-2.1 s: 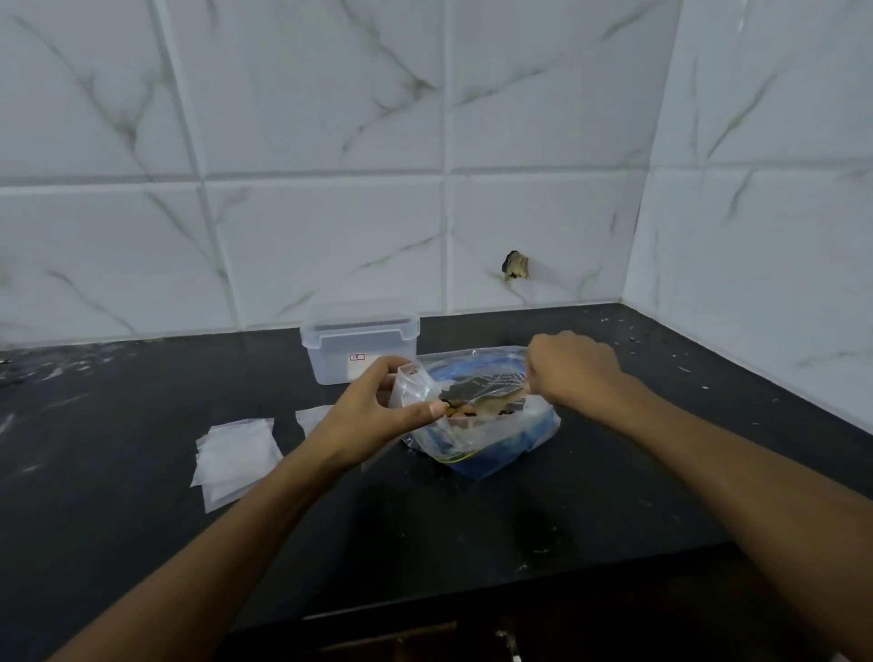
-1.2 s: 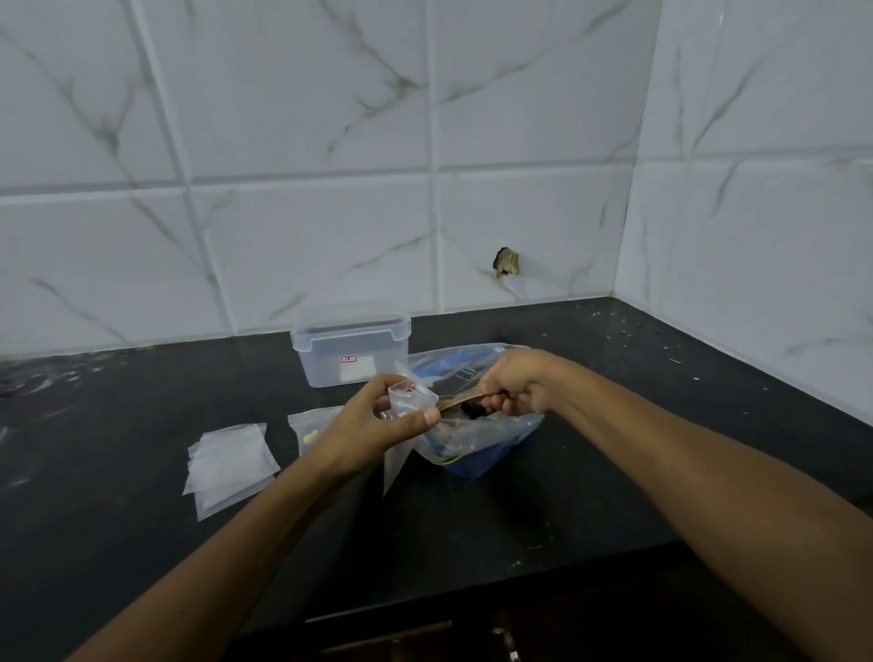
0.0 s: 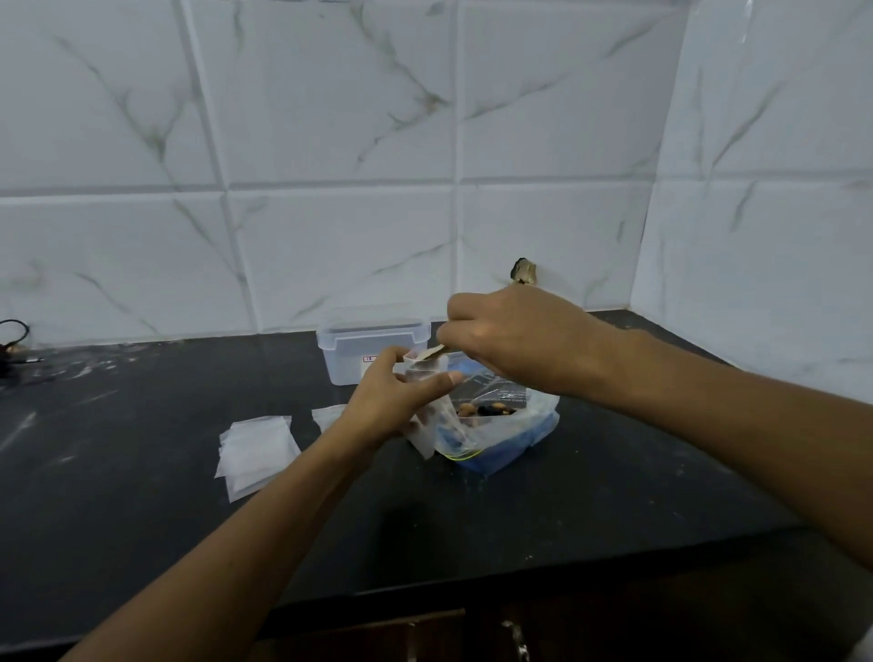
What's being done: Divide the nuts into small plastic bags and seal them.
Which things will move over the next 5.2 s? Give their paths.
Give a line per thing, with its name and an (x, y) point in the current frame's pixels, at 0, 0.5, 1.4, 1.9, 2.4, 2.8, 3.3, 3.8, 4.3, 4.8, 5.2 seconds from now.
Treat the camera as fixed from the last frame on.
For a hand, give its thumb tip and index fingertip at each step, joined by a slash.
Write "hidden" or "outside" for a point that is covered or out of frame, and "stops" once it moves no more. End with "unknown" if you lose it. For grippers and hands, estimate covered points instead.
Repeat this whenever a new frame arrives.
small wooden spoon: (431, 354) (529, 360) (484, 404) (503, 392) (501, 347) (454, 362) (451, 345) (526, 393) (482, 401) (493, 390) (520, 360)
small clear zip bag: (421, 407) (411, 406) (435, 428) (443, 432) (434, 411) (435, 426) (438, 396) (426, 429) (437, 434) (425, 432) (432, 419)
left hand: (460, 373)/(431, 358) (444, 374)/(427, 375) (464, 404)/(451, 386) (478, 407)/(460, 390) (477, 395)/(442, 377) (484, 390)/(450, 382) (474, 382)/(444, 365) (455, 409)/(432, 390) (467, 419)/(445, 396) (457, 413)/(436, 388) (470, 403)/(439, 377)
right hand: (485, 340)/(463, 343) (553, 322)/(545, 335) (507, 391)/(498, 401) (534, 387)/(523, 394) (549, 331)/(537, 339) (464, 334)/(462, 345) (464, 312)/(460, 321) (552, 360)/(551, 377) (503, 389)/(491, 397) (524, 395)/(512, 392) (561, 357)/(545, 361)

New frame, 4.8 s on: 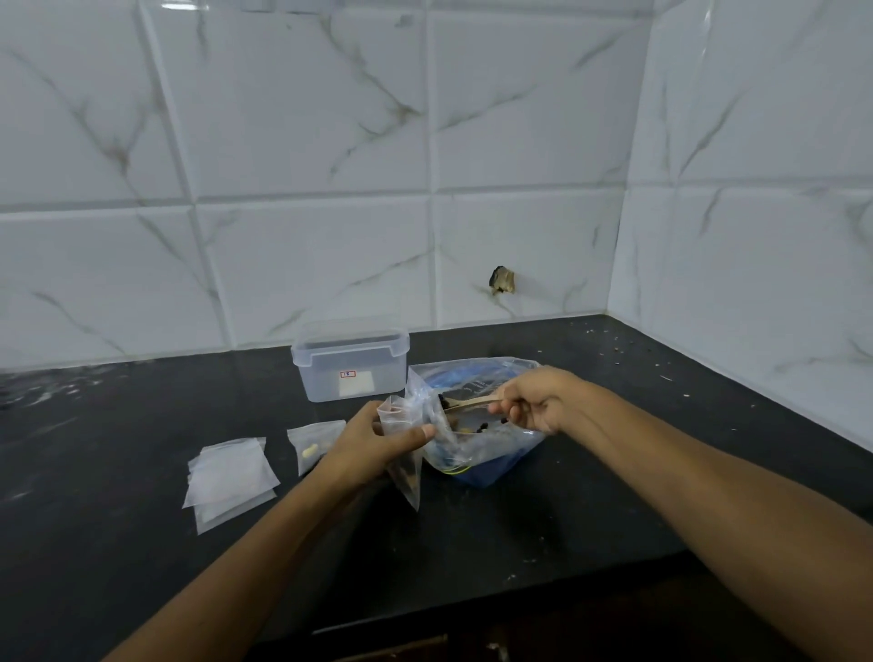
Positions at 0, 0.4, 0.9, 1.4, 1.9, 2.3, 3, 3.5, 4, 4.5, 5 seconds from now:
small wooden spoon: (472, 403) (498, 372) (443, 385) (495, 364) (487, 396) (479, 427) stops
small clear zip bag: (402, 450) (409, 437) (423, 441) (405, 423) (402, 406) (395, 380) (383, 407) (373, 416) (347, 421) (314, 424) (323, 456)
left hand: (434, 429)/(414, 403) (447, 419)/(416, 393) (464, 424)/(427, 404) (437, 404)/(400, 385) (446, 400)/(405, 382) (408, 396)/(384, 373) (363, 367)/(373, 377) (367, 368)/(370, 374) (321, 380)/(324, 397) (287, 385)/(294, 398) (292, 422)/(301, 432)
right hand: (503, 407)/(491, 404) (539, 368)/(523, 372) (459, 355)/(459, 373) (526, 330)/(521, 350) (405, 381)/(423, 390) (421, 360)/(417, 370) (403, 362)/(401, 368) (370, 371)/(370, 372) (355, 384)/(355, 381) (337, 387)/(333, 398) (343, 422)/(338, 429)

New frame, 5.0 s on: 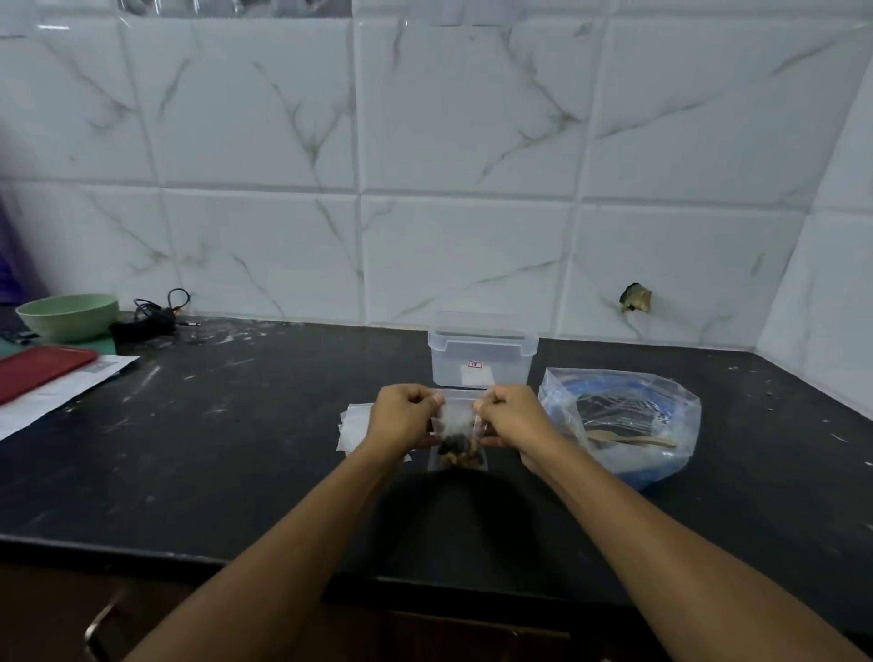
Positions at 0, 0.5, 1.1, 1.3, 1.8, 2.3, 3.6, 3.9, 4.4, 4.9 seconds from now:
small wooden spoon: (630, 438) (630, 438) (630, 438) (630, 438) (630, 438) (630, 438) (630, 438) (630, 438) (620, 435) (610, 419)
small clear zip bag: (356, 426) (356, 426) (356, 426) (381, 432) (370, 423) (450, 392) (603, 370) (597, 364) (576, 408) (575, 423)
left hand: (436, 397)/(443, 407) (436, 431)/(435, 427) (409, 409)/(418, 407) (371, 412)/(346, 422) (345, 427)/(337, 436) (425, 376)/(427, 389) (618, 414)/(574, 314) (614, 386)/(579, 322) (585, 429)/(560, 367) (583, 447)/(559, 385)
right hand: (478, 407)/(473, 412) (456, 454)/(477, 425) (464, 447)/(479, 415) (472, 435)/(479, 403) (484, 430)/(479, 422) (479, 363)/(478, 326) (605, 360)/(604, 359) (603, 333)/(601, 357) (650, 430)/(658, 436) (640, 397)/(641, 411)

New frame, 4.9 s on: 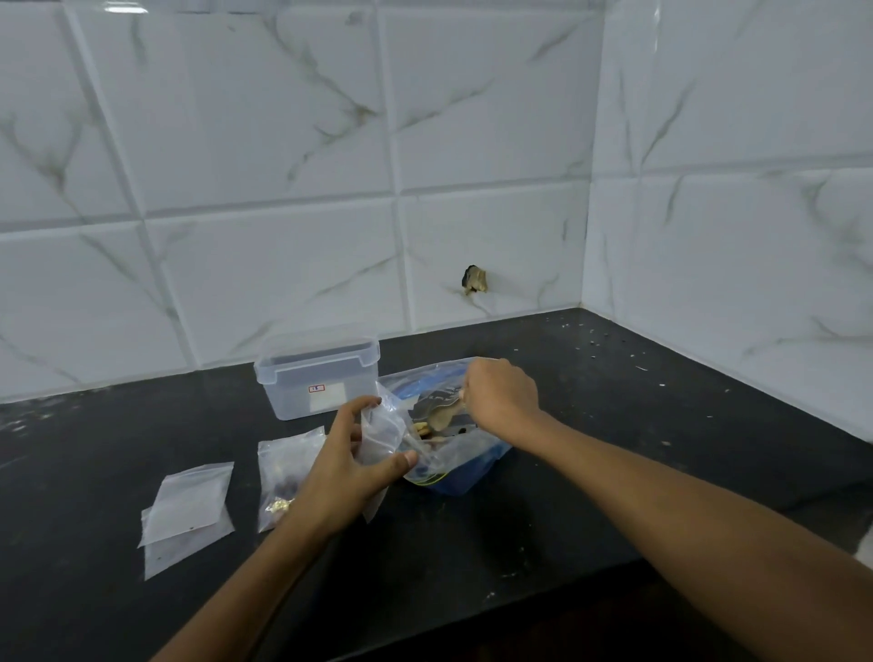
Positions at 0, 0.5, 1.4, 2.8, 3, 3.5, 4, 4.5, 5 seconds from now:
small wooden spoon: (447, 414) (432, 428) (456, 382) (450, 421) (438, 432) (468, 406) (426, 385) (416, 355) (436, 423)
small clear zip bag: (381, 444) (392, 446) (369, 416) (384, 464) (389, 468) (374, 444) (393, 429) (378, 436) (389, 469)
left hand: (414, 457)/(383, 396) (423, 458)/(397, 399) (409, 415)/(364, 363) (417, 440)/(384, 426) (422, 443)/(390, 429) (412, 428)/(372, 403) (434, 428)/(387, 394) (413, 423)/(370, 402) (419, 447)/(386, 429)
right hand: (472, 382)/(475, 396) (440, 421)/(435, 430) (483, 374)/(483, 385) (469, 397)/(475, 412) (453, 418)/(449, 431) (495, 391)/(491, 405) (455, 357)/(455, 371) (446, 315)/(444, 332) (450, 408)/(453, 422)

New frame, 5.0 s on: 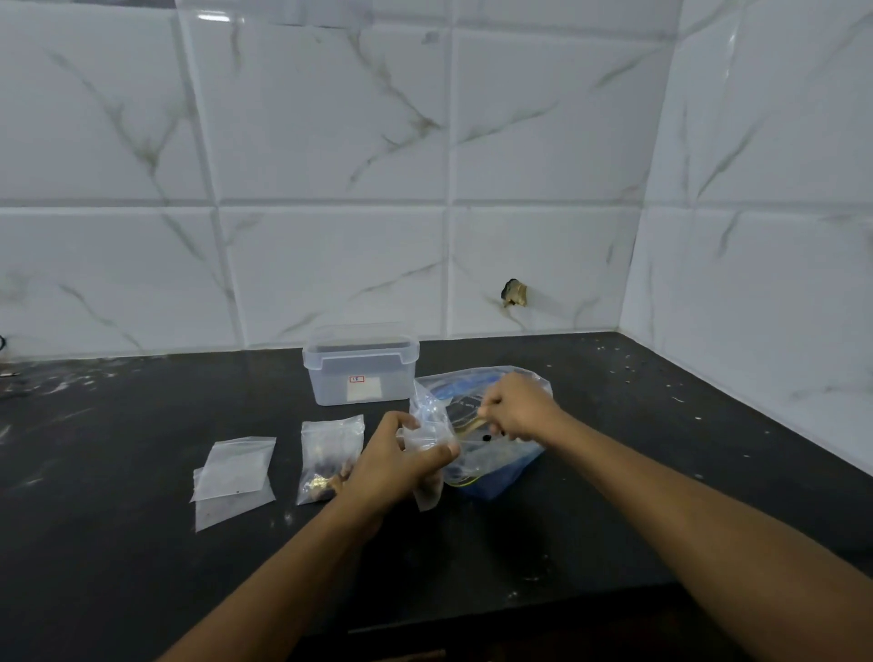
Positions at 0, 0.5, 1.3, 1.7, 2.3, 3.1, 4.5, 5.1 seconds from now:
small wooden spoon: (472, 426) (482, 413) (436, 404) (442, 353) (449, 393) (458, 449) stops
small clear zip bag: (427, 461) (419, 459) (424, 447) (417, 426) (423, 428) (383, 398) (355, 422) (364, 403)
left hand: (456, 445)/(425, 424) (448, 441)/(414, 414) (458, 445)/(419, 412) (447, 429)/(406, 396) (459, 435)/(415, 397) (370, 426)/(385, 431) (342, 377)/(346, 391) (337, 413)/(351, 419)
right hand: (485, 414)/(486, 428) (510, 409)/(504, 415) (456, 369)/(459, 388) (469, 324)/(477, 344) (439, 399)/(475, 431) (424, 355)/(410, 367) (391, 370)/(389, 379) (400, 357)/(394, 365)

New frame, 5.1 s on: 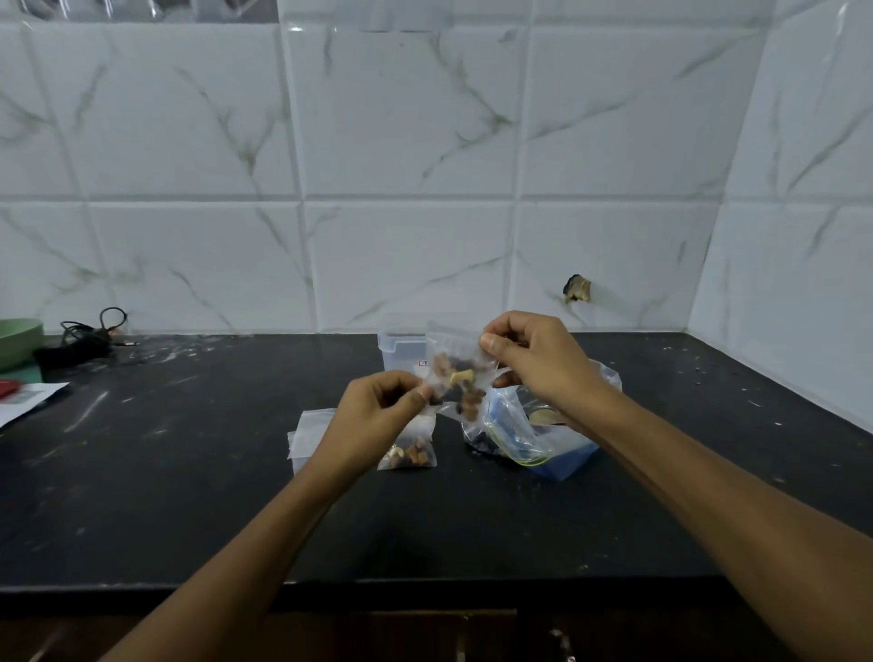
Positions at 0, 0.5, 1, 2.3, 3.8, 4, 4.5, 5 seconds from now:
small clear zip bag: (460, 374) (446, 398) (444, 406) (393, 458) (398, 440) stops
small clear zip bag: (311, 431) (311, 431) (311, 431) (311, 431) (314, 417) (349, 388) (450, 401) (503, 407)
left hand: (425, 386)/(437, 392) (427, 352)/(429, 375) (431, 367)/(433, 387) (384, 418)/(389, 422) (295, 420)/(293, 426) (324, 398)/(325, 403) (413, 391)/(402, 376) (495, 372)/(511, 393)
right hand: (483, 339)/(478, 345) (460, 359)/(459, 367) (454, 373)/(455, 376) (420, 446)/(427, 450) (446, 423)/(444, 437) (434, 414)/(430, 417) (482, 393)/(481, 406) (503, 393)/(500, 406)

